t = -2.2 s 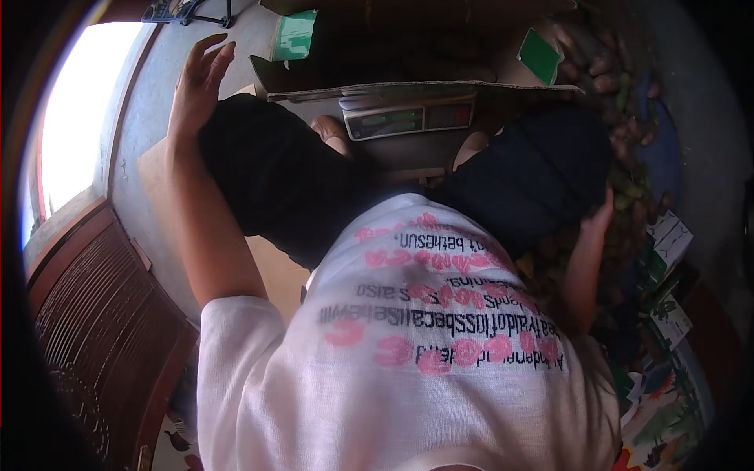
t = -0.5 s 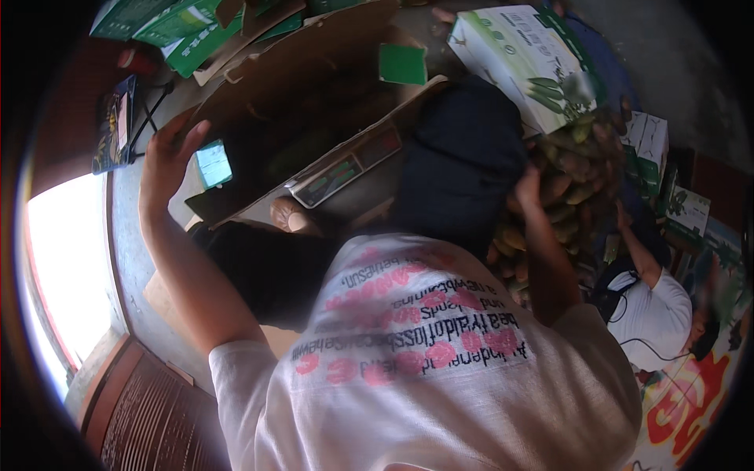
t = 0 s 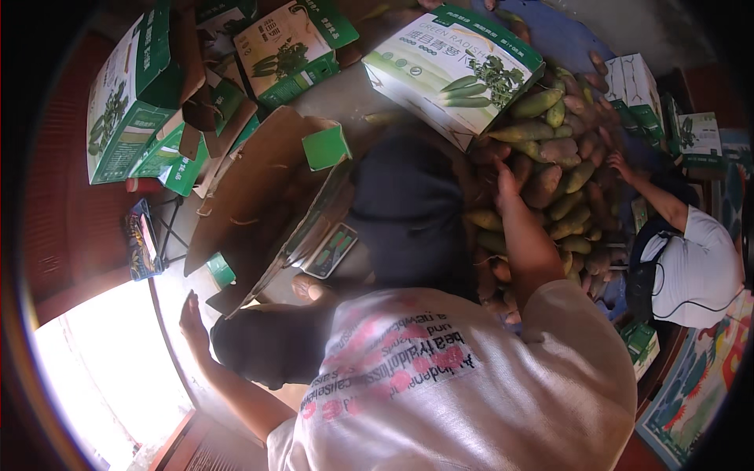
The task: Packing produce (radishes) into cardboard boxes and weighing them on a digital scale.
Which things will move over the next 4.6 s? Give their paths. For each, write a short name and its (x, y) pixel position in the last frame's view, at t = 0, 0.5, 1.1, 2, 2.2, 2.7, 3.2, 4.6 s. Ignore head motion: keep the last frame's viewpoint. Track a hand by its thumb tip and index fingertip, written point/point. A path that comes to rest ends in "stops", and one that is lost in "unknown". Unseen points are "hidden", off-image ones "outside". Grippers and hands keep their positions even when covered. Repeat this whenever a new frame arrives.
green and white printed radish box: (454, 73) (456, 64) (458, 59) outside (295, 66) stops
left hand: (191, 297)/(191, 290) (196, 307)/(196, 302) (201, 300)/(202, 295) (201, 301)/(202, 295) (203, 300)/(204, 293) (201, 301)/(201, 294) (203, 298)/(201, 290) (207, 245)/(198, 228)
right hand: (493, 159)/(493, 160) (500, 113)/(495, 113) (487, 92)/(481, 91) (280, 41)/(325, 30) (343, 88)/(340, 76) (493, 212)/(496, 205) (462, 213)/(462, 200) (296, 109)/(283, 47)

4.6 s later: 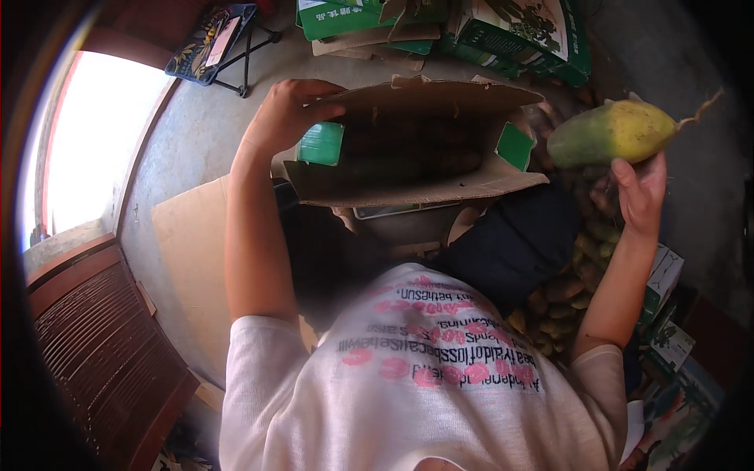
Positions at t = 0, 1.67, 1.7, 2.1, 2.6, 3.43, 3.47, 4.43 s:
plump yellow-green radish with root: (613, 133) (409, 138) (409, 138) (409, 138) (409, 138) hidden hidden hidden
pale green radish: hidden hidden hidden hidden hidden (471, 147) (455, 146) hidden
left hand: (339, 111)/(341, 86) (227, 147)/(229, 128) (224, 154)/(224, 135) (222, 160)/(223, 148) (226, 161)/(227, 146) (317, 108)/(311, 98) (318, 107)/(312, 98) (271, 91)/(282, 80)
right hand: (618, 158)/(629, 106) (505, 272)/(510, 268) (501, 268)/(506, 265) (478, 257)/(487, 255) (513, 242)/(520, 240) (501, 168)/(498, 131) (484, 165)/(481, 130) (520, 287)/(514, 284)

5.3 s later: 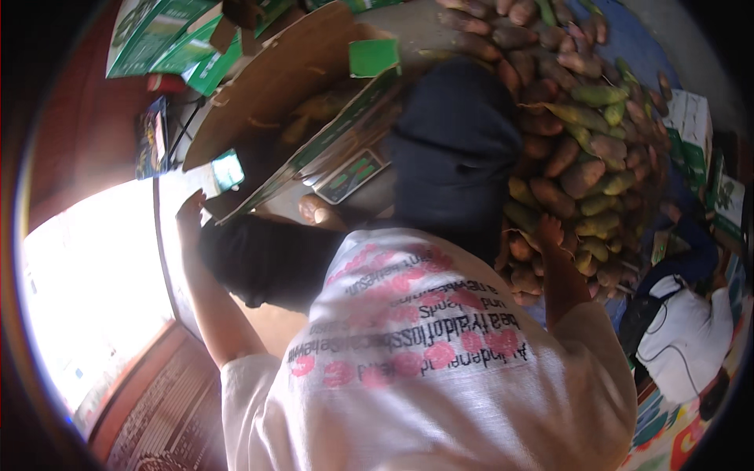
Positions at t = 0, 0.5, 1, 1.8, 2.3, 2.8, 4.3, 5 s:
open cardboard radish box with green tabs: (295, 115) (295, 115) (295, 115) (285, 119) (235, 136) (184, 267) (283, 359) hidden
left hand: (200, 200)/(201, 190) (198, 202)/(200, 194) (202, 202)/(203, 196) (213, 137)/(207, 129) (173, 154)/(178, 152) (172, 299)/(172, 300) (177, 268)/(165, 256) (192, 189)/(186, 176)
right hand: (539, 226)/(545, 217) (534, 229)/(544, 213) (541, 223)/(554, 211) (357, 105)/(335, 95) (269, 95)/(262, 101) (187, 241)/(190, 243) (487, 3)/outside outside

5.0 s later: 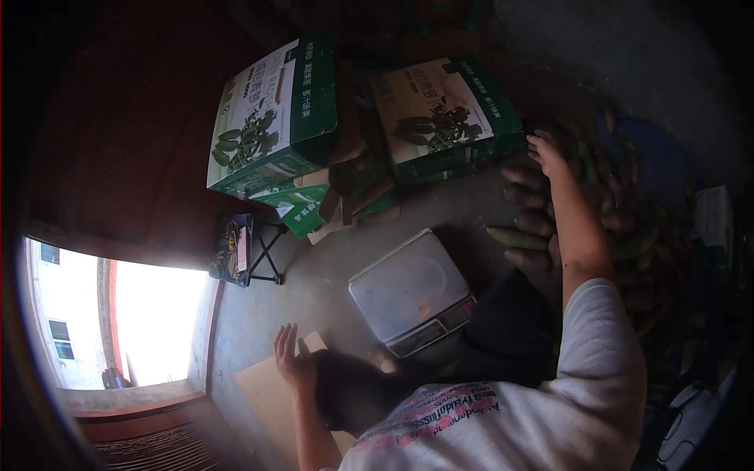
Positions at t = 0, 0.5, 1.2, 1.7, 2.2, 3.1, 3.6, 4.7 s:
green and white printed radish box: (445, 115) (440, 116) (507, 200) (368, 295) (382, 302) (383, 305) (382, 297) (389, 298)
left hand: (299, 339)/(294, 326) (305, 334)/(303, 320) (304, 339)/(299, 325) (315, 348)/(298, 334) (333, 369)/(335, 366) (344, 381)/(345, 375) (338, 372)/(343, 366) (276, 350)/(279, 340)
right hand: (528, 135)/(533, 129) (504, 116)/(510, 117) (550, 137)/(554, 126) (457, 282)/(443, 281) (466, 305)/(453, 308) (458, 308)/(460, 313) (471, 300)/(458, 304) (551, 265)/(551, 250)

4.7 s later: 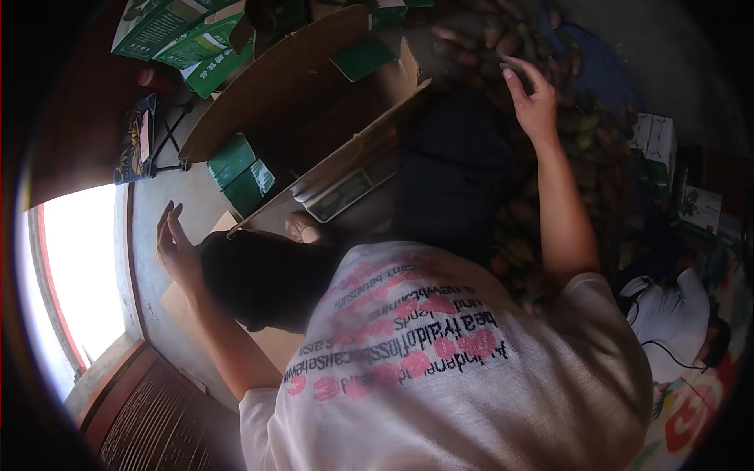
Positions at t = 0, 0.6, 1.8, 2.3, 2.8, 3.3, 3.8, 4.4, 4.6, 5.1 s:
green and white printed radish box: (306, 124) (306, 124) (306, 124) (305, 119) (272, 138) (260, 146) (273, 142) (300, 119) (308, 118) (292, 120)
green radish with yellow end: hidden hidden hidden (583, 155) (311, 114) hidden hidden hidden hidden hidden
left hand: (174, 215)/(178, 204) (196, 206)/(196, 193) (205, 187)/(203, 170) (269, 166)/(262, 156) (201, 190)/(203, 177) (196, 200)/(190, 159) (197, 195)/(192, 155) (197, 178)/(192, 150) (206, 174)/(197, 147) (196, 182)/(179, 154)
right hand: (500, 78)/(499, 64) (465, 248)/(469, 240) (507, 242)/(512, 223) (602, 191)/(608, 165) (350, 107)/(333, 76) (313, 164)/(316, 147) (314, 166)/(301, 154) (550, 159)/(548, 147) (531, 215)/(533, 208) (529, 258)/(549, 255)

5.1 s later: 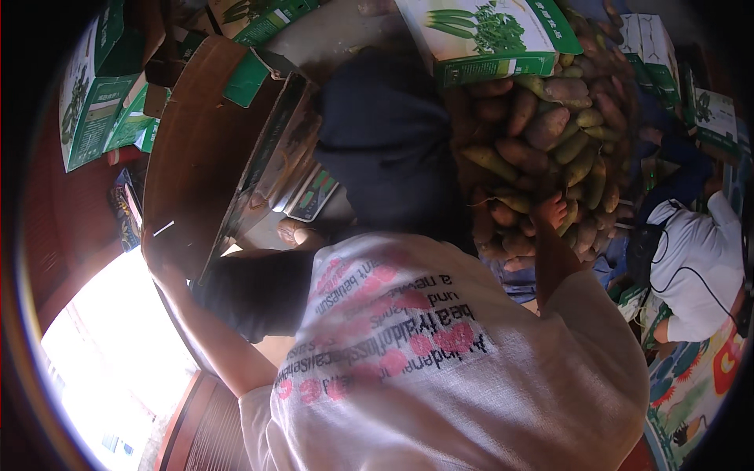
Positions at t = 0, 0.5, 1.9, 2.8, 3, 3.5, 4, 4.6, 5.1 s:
green and white printed radish box: (224, 153) (216, 158) (176, 216) (218, 173) (230, 157) (229, 161) (225, 157) (221, 157) (211, 168)
left hand: (165, 246)/(146, 228) (167, 254)/(150, 228) (168, 261)/(147, 236) (162, 258)/(149, 235) (166, 244)/(154, 222) (163, 250)/(150, 231) (163, 260)/(151, 235) (164, 250)/(153, 230) (168, 258)/(152, 231)
right hand: (536, 203)/(558, 195) (508, 198)/(532, 181) (249, 175)/(235, 178) (525, 140)/(528, 123) (517, 201)/(519, 189) (495, 208)/(497, 192) (503, 195)/(509, 182) (543, 208)/(565, 202) (567, 155)/(591, 139)

